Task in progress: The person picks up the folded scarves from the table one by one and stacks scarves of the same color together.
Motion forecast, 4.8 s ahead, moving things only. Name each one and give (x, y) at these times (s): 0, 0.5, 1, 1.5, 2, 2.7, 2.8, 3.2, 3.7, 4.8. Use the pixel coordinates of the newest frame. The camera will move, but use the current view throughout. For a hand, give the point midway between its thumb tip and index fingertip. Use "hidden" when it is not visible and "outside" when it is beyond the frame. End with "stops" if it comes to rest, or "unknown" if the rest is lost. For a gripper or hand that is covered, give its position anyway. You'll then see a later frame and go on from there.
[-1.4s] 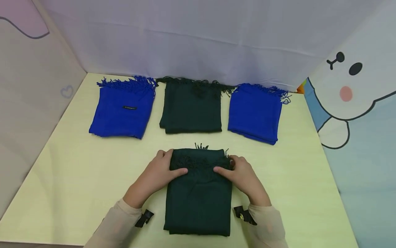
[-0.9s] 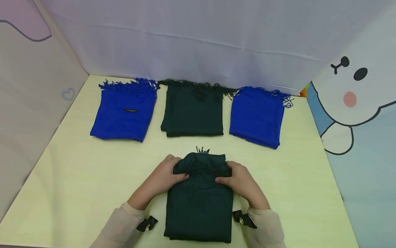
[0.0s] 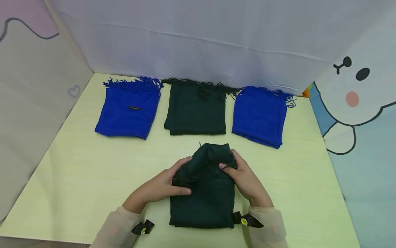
folded dark green fringed scarf: (204, 187) (200, 175) (192, 158) (196, 130) (198, 111) (197, 101) stops
left hand: (191, 172) (186, 146) (175, 125) (178, 103) (182, 86) (181, 75) (179, 74) (182, 84) (180, 86) (182, 97)
right hand: (218, 159) (221, 153) (216, 138) (219, 112) (220, 95) (220, 83) (219, 83) (217, 92) (219, 95) (215, 94)

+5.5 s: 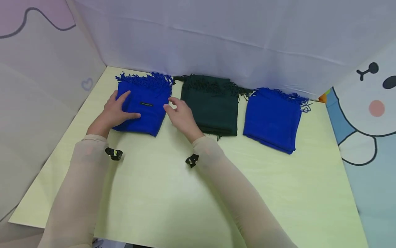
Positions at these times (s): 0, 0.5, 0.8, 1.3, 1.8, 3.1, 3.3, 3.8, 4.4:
folded blue fringed scarf with black label: (142, 105) (142, 106) (144, 110) (146, 112) (147, 107) (194, 96) (204, 97) (228, 100) (255, 104)
left hand: (134, 102) (122, 96) (128, 98) (134, 102) (132, 95) (176, 81) (186, 82) (211, 85) (239, 90)
right hand: (166, 101) (163, 102) (156, 104) (158, 108) (162, 103) (212, 94) (221, 95) (245, 100) (273, 105)

